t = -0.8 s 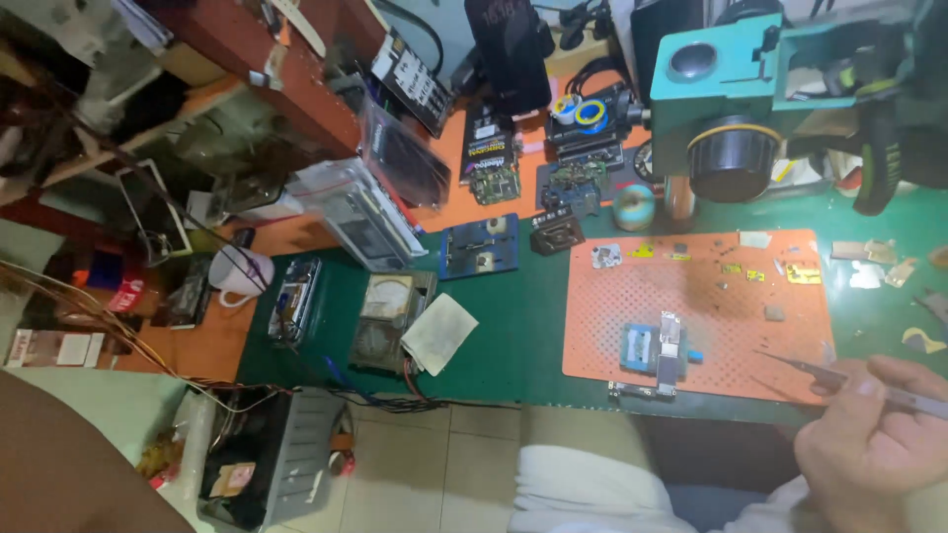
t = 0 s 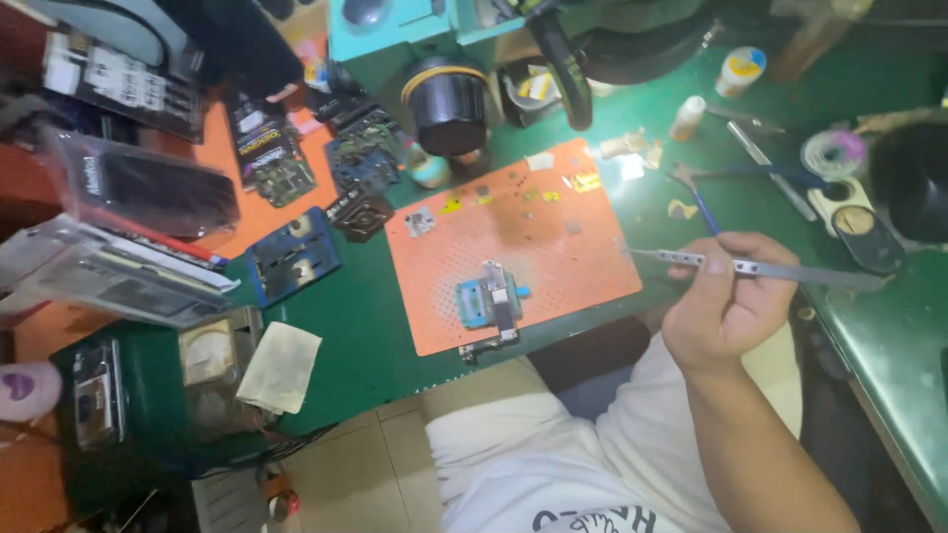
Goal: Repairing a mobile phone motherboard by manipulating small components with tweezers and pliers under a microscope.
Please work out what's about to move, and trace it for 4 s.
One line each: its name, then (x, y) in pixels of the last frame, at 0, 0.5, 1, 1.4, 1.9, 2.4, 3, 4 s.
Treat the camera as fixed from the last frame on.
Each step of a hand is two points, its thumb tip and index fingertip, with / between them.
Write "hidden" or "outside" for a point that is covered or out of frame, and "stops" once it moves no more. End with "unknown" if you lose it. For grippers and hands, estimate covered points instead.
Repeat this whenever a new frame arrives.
metal tweezers: (755, 268) (765, 259) (767, 259) (758, 258) (722, 264) (721, 268) (706, 262) (699, 263)
small square metal shield: (573, 227) (573, 227) (561, 239) (550, 250) (519, 276) (491, 300) hidden hidden
right hand: (723, 256)/(732, 247) (740, 249)/(750, 240) (737, 247)/(751, 240) (735, 247)/(747, 240) (703, 251)/(719, 242) (708, 254)/(706, 260) (701, 254)/(708, 243) (701, 249)/(681, 289)

